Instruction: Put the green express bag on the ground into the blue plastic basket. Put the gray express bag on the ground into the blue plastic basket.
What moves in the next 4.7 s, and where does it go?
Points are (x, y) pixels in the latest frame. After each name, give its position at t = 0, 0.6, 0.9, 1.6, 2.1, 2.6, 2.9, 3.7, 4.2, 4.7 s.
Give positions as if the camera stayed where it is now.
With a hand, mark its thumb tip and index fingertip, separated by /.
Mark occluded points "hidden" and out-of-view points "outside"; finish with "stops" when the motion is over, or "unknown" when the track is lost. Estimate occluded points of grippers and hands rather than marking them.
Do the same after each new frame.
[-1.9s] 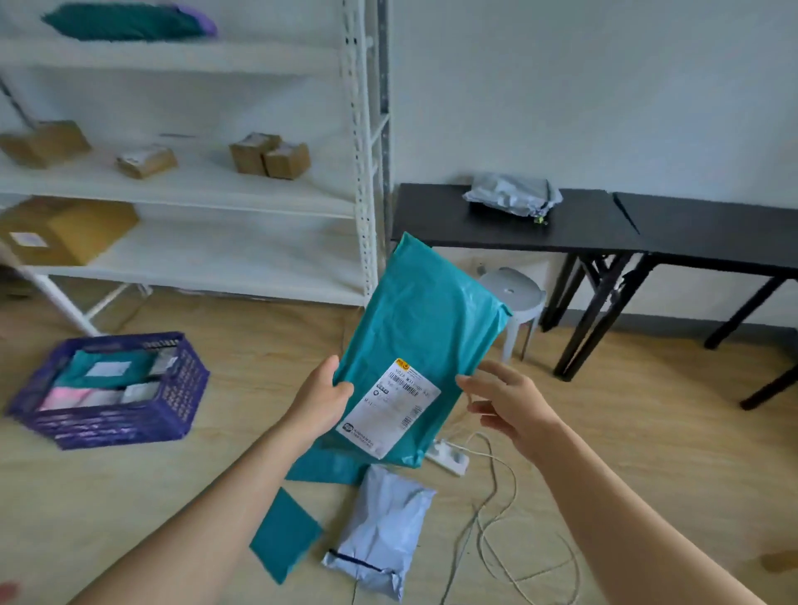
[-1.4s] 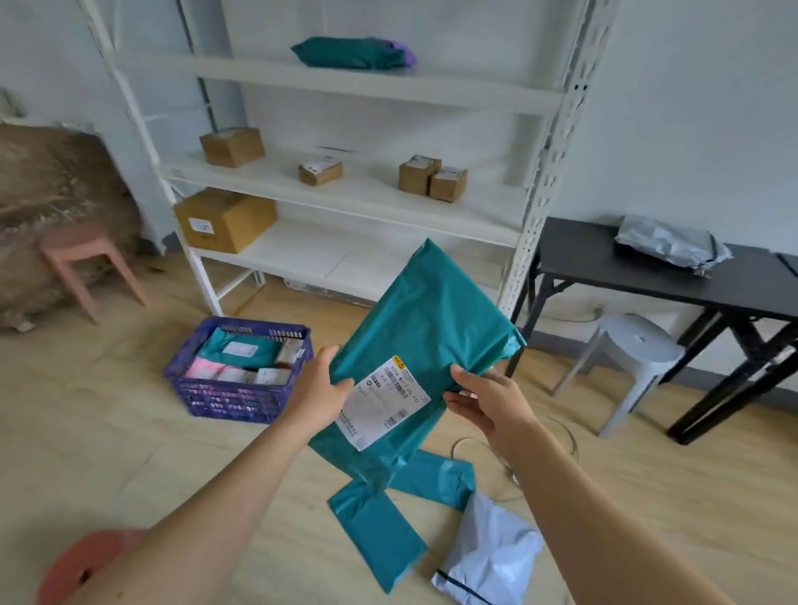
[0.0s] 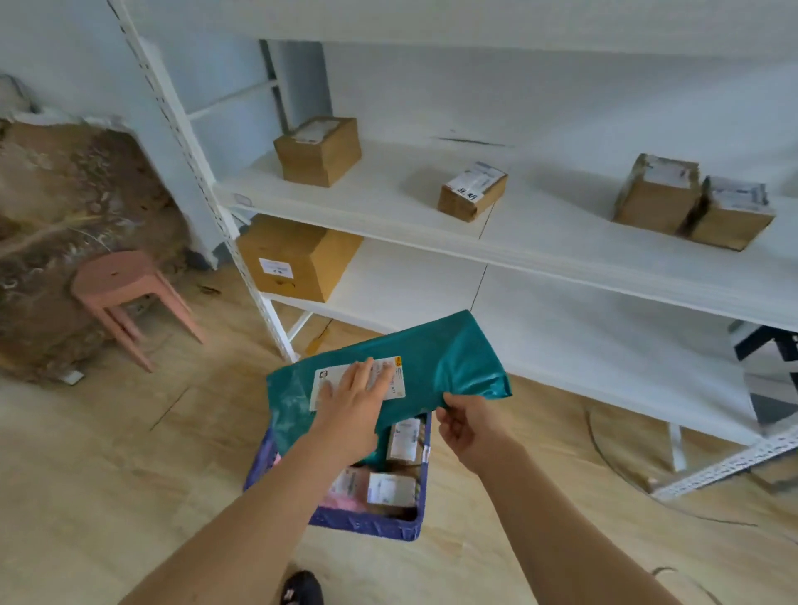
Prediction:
large green express bag: (384, 378) (318, 390) (315, 445) (316, 462) stops
left hand: (371, 425)/(388, 356) (304, 400)/(332, 374) (280, 482)/(315, 445) (311, 469)/(318, 446) (308, 470)/(324, 447) (314, 422)/(324, 402) (330, 373)/(343, 354) (401, 365)/(437, 338) outside outside
right hand: (440, 401)/(443, 401) (367, 405)/(369, 411) (359, 469)/(361, 467) (342, 475)/(346, 452) (347, 471)/(351, 445) (350, 429)/(354, 409) (353, 383)/(356, 364) (440, 404)/(465, 367) outside outside

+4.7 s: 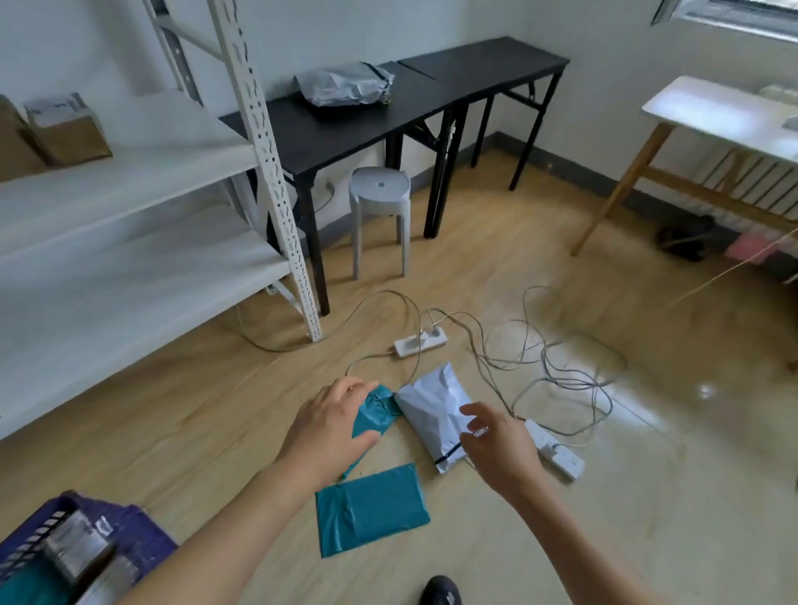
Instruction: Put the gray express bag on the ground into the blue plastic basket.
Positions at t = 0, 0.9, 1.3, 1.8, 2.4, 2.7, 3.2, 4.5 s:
gray express bag: (439, 412) (439, 412) (444, 417) (450, 400) (417, 337) (321, 350) outside outside
left hand: (382, 422)/(380, 370) (420, 431)/(418, 408) (426, 427)/(426, 406) (432, 420)/(425, 379) (391, 313)/(393, 314) (285, 310)/(293, 320) outside outside
right hand: (464, 432)/(457, 407) (459, 455)/(464, 449) (453, 447)/(456, 449) (458, 398)/(463, 400) (436, 298)/(441, 300) (342, 295)/(330, 251) outside outside

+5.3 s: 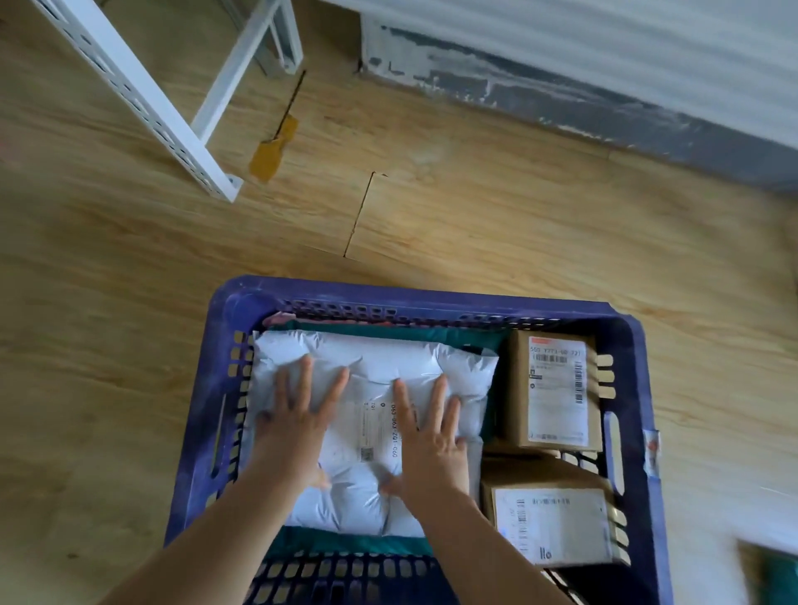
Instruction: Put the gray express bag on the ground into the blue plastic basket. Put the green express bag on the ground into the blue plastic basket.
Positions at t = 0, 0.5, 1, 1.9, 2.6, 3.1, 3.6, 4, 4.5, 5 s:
gray express bag: (369, 430) (364, 423) (365, 491) stops
thick green express bag: (781, 580) (781, 580) (781, 580) (781, 580) (781, 580) (781, 580) outside outside outside hidden
left hand: (336, 477)/(337, 363) (338, 465)/(347, 356) (322, 459)/(353, 359) unknown
right hand: (369, 463)/(403, 375) (375, 443)/(400, 364) (420, 464)/(428, 374) unknown

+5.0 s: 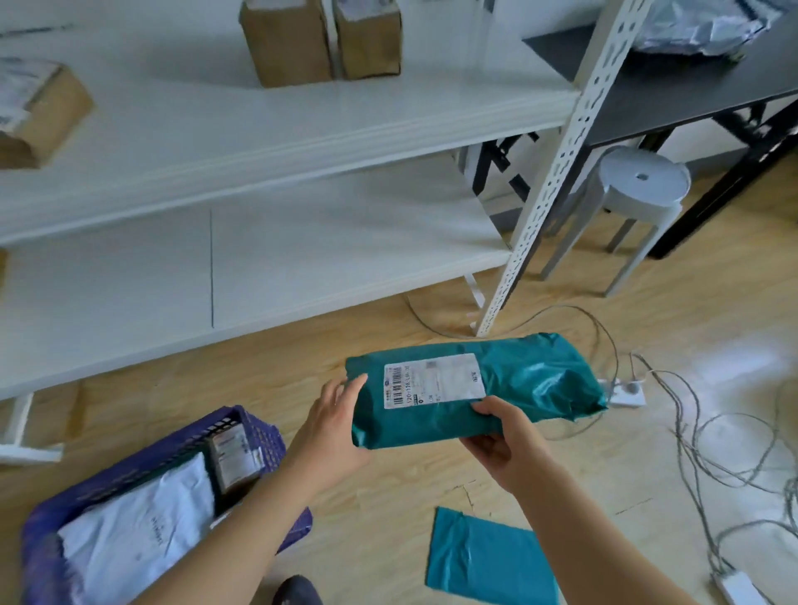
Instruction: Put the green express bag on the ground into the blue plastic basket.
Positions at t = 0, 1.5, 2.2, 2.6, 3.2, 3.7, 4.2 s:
thick green express bag: (471, 389) (57, 530) (108, 506) (116, 513) (129, 511) stops
left hand: (376, 445)/(363, 366) outside (32, 521)/(35, 496) (112, 532)/(115, 493) (79, 495)/(93, 460) (1, 475)/(40, 430) (143, 575)/(194, 498)
right hand: (468, 411)/(470, 410) (54, 509)/(50, 504) (147, 512)/(123, 492) (158, 509)/(137, 481) (136, 471)/(130, 438) (73, 485)/(82, 429) outside/(284, 537)

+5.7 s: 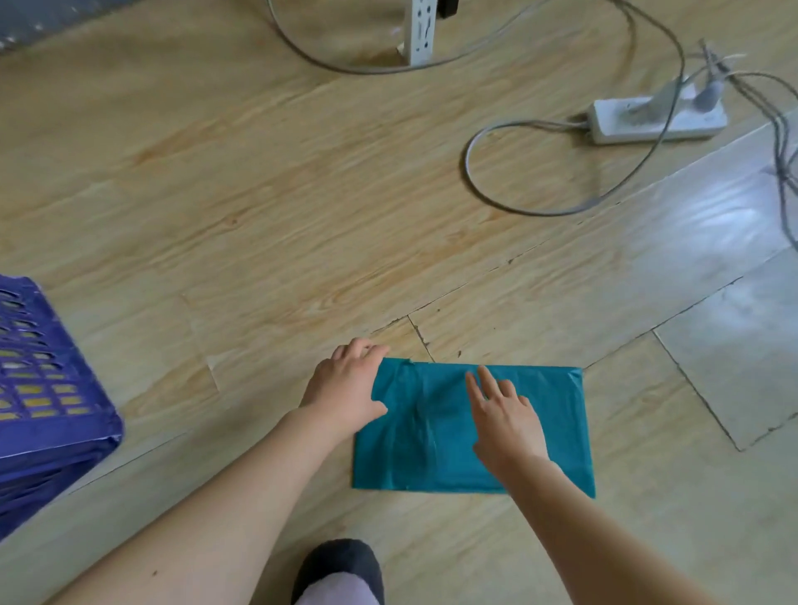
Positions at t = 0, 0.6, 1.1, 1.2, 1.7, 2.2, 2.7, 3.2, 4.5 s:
flat green express bag: (471, 428) (481, 439) (483, 390) (466, 357) outside outside outside outside outside
left hand: (385, 399)/(389, 338) (352, 386)/(359, 315) unknown
right hand: (484, 428)/(470, 361) (495, 409)/(480, 405) unknown

